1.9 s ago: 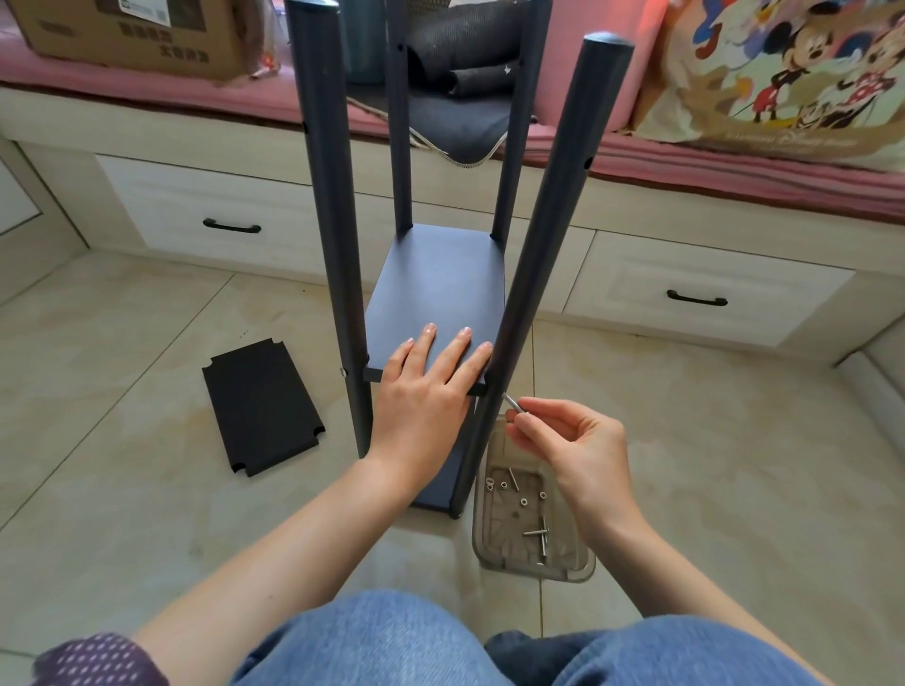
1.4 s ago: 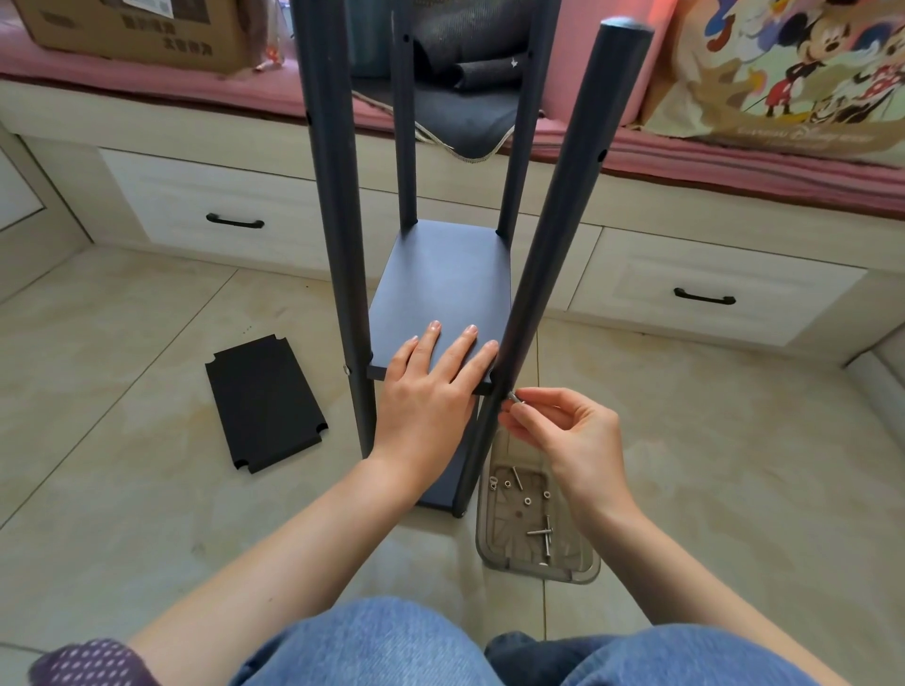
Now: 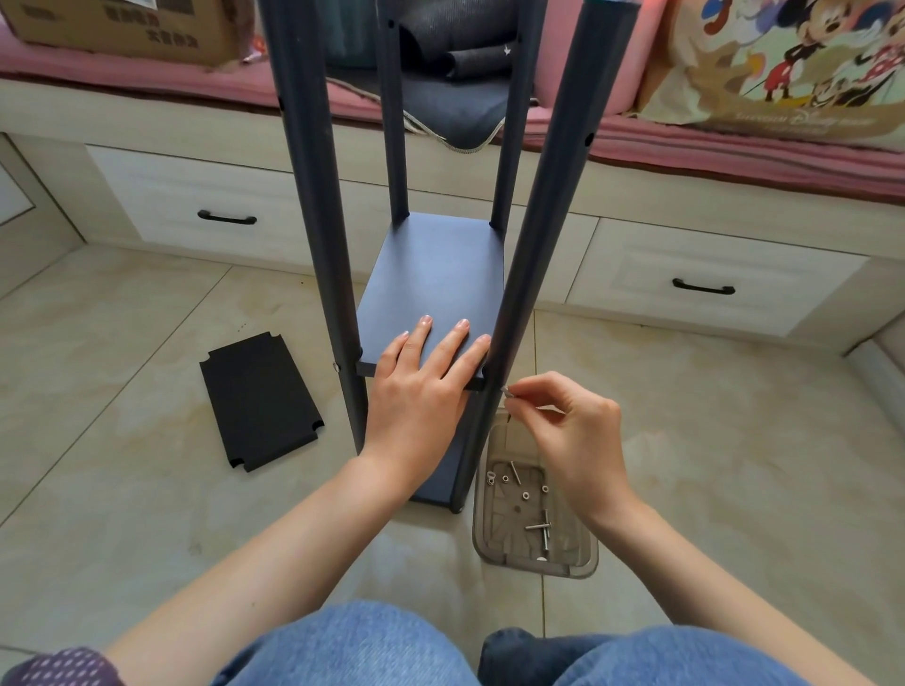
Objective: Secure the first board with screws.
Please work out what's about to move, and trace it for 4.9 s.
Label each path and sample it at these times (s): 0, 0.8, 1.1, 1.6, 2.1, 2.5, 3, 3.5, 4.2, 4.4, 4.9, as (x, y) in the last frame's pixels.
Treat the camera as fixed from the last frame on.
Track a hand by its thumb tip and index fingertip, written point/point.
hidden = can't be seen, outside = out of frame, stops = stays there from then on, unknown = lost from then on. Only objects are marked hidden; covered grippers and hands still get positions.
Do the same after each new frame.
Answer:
black shelf rack frame: (434, 291) (434, 292) (433, 291) (433, 291) (434, 292) (437, 293) (439, 295) (447, 297) (463, 297) stops
translucent plastic hardware box: (532, 506) (532, 506) (532, 506) (532, 506) (532, 506) (532, 506) (532, 506) (598, 510) (598, 517) (600, 507) (611, 482)
left hand: (449, 380)/(467, 333) (450, 380)/(469, 332) (449, 379)/(467, 333) (450, 380)/(467, 333) (471, 389)/(472, 333) (502, 389)/(472, 339) (499, 384)/(468, 345) stops
right hand: (507, 402)/(508, 393) (502, 401)/(503, 390) (505, 395)/(506, 391) (498, 396)/(510, 394) (505, 389)/(512, 392) (538, 413)/(531, 407) (556, 530)/(561, 525) (633, 581)/(631, 552) (551, 494)/(543, 488) (563, 481)/(558, 468) (584, 443)/(585, 447)

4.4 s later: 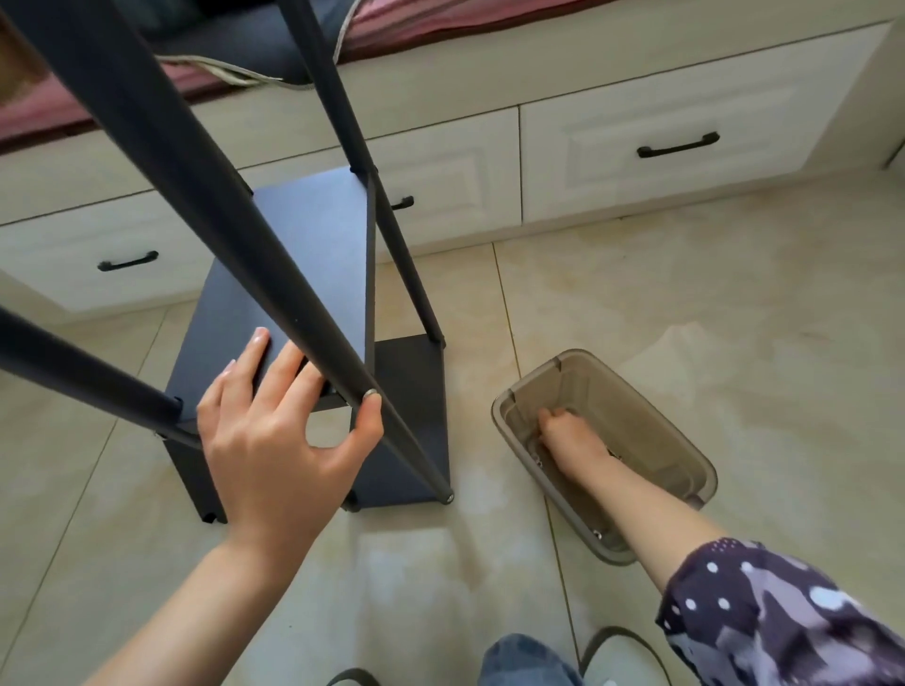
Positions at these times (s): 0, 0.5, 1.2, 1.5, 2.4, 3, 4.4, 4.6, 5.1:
black shelf rack frame: (290, 290) (286, 287) (269, 290) (231, 304) (68, 471) (141, 498) (161, 493) (164, 488) (174, 490)
translucent plastic hardware box: (605, 453) (612, 420) (603, 414) stops
silver screw: (372, 393) (376, 392) hidden hidden hidden hidden (181, 612) (192, 613) (193, 627)
small silver nut: hidden hidden hidden (364, 389) (187, 487) (231, 514) (244, 534) stops
left hand: (359, 385)/(331, 355) (363, 384)/(336, 352) (364, 396)/(338, 357) (317, 402)/(306, 365) (80, 566)/(71, 527) (166, 593)/(168, 558) (179, 611)/(191, 523) (189, 614)/(206, 533) (196, 625)/(206, 552)
right hand: (556, 435)/(549, 421) (569, 386)/(571, 390) (394, 372)/(380, 403) (366, 373)/(358, 403) (187, 476)/(186, 508) (229, 499)/(235, 527) (247, 515)/(252, 538) (244, 521)/(253, 542) (235, 526)/(244, 545)

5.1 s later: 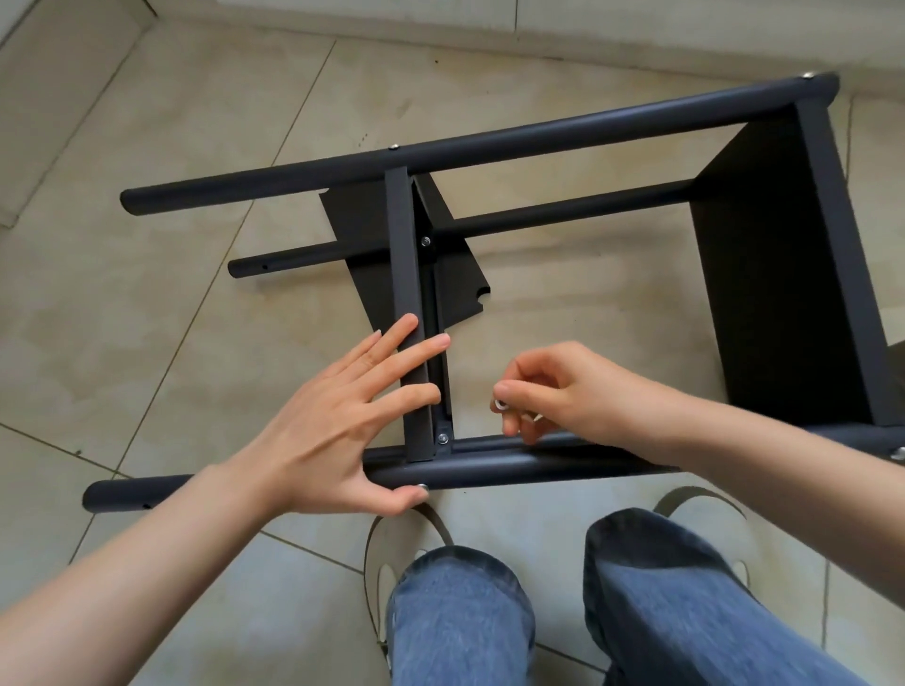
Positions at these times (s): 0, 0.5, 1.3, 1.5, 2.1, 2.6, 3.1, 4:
small silver nut: (499, 405) (463, 416) hidden hidden hidden hidden hidden hidden
right hand: (492, 387)/(498, 415) (469, 417)/(451, 421) (432, 445)/(444, 451) (435, 449)/(449, 450) (431, 447)/(438, 449) (431, 450)/(449, 452) (434, 448)/(448, 449) (432, 450)/(446, 457)

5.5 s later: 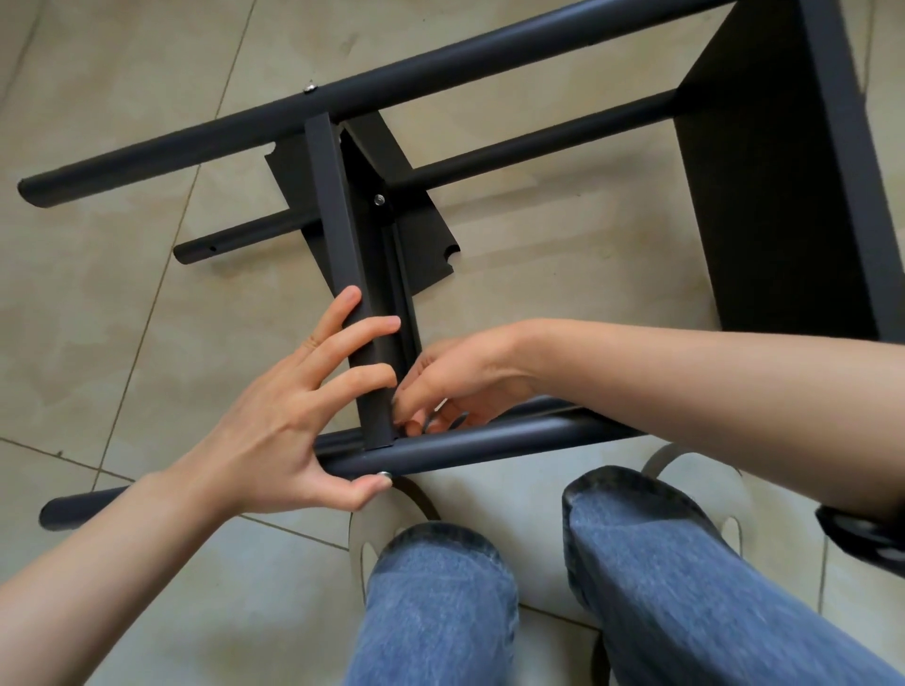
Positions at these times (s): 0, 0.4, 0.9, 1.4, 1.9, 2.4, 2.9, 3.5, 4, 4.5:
silver screw: (385, 475) (384, 475) (384, 475) (384, 474) (385, 474) (385, 474) (389, 463) (395, 450) stops
left hand: (396, 474)/(401, 385) (394, 473)/(399, 383) (396, 474)/(401, 382) (396, 473)/(400, 383) (397, 471)/(401, 381) (395, 472)/(400, 380) (402, 471)/(404, 342) (321, 467)/(319, 478) (358, 439)/(376, 440) (366, 421)/(373, 425)
right hand: (389, 424)/(392, 437) (390, 422)/(398, 435) (387, 423)/(398, 438) (392, 425)/(403, 435) (394, 422)/(404, 432) (390, 421)/(391, 444) (449, 330)/(452, 361) (439, 176)/(438, 180) (428, 147)/(414, 60) (486, 59)/(435, 57)

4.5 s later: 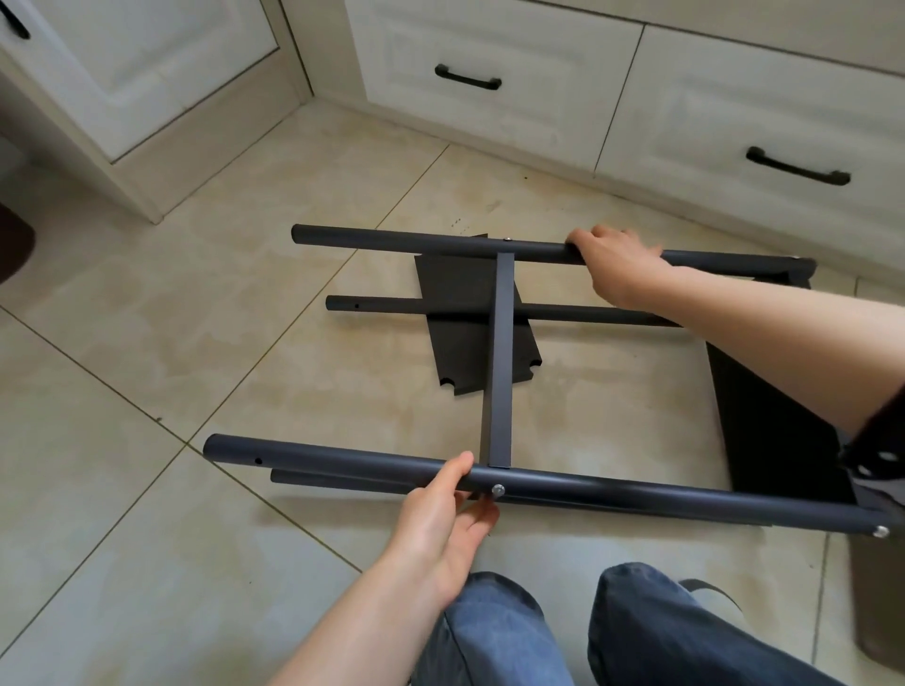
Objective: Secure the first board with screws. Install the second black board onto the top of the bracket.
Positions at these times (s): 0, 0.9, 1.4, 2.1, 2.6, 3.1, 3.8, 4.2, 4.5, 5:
black shelf rack frame: (501, 362) (623, 199) (777, 215) (897, 282) (867, 293) (887, 287) (879, 306) stops
left hand: (479, 463)/(477, 470) (507, 245)/(496, 221) (677, 190)/(701, 128) (849, 269)/outside (803, 291)/(878, 236) (749, 365)/(819, 261) (429, 417)/(443, 395) (446, 389)/(432, 371) (461, 380)/(442, 359) (445, 362)/(424, 359)
right hand: (614, 263)/(578, 249) (903, 218)/outside outside outside outside outside (581, 448)/(577, 436) (525, 397)/(543, 383) (527, 392)/(537, 369) (516, 374)/(539, 369)

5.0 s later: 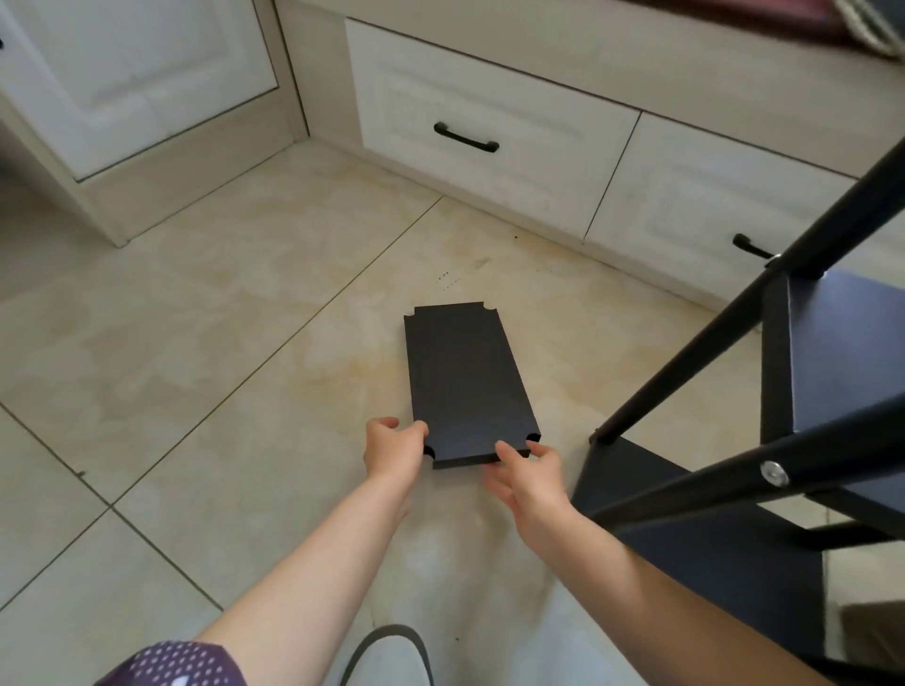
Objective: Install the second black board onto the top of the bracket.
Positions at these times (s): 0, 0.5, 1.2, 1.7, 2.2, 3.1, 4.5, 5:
black notched shelf board: (470, 383) (463, 389) (409, 353) hidden hidden hidden hidden hidden
left hand: (421, 429)/(398, 423) (422, 409)/(421, 413) (267, 233)/(286, 252) unknown
right hand: (498, 449)/(522, 443) (488, 446)/(501, 430) (538, 469)/(538, 440) unknown

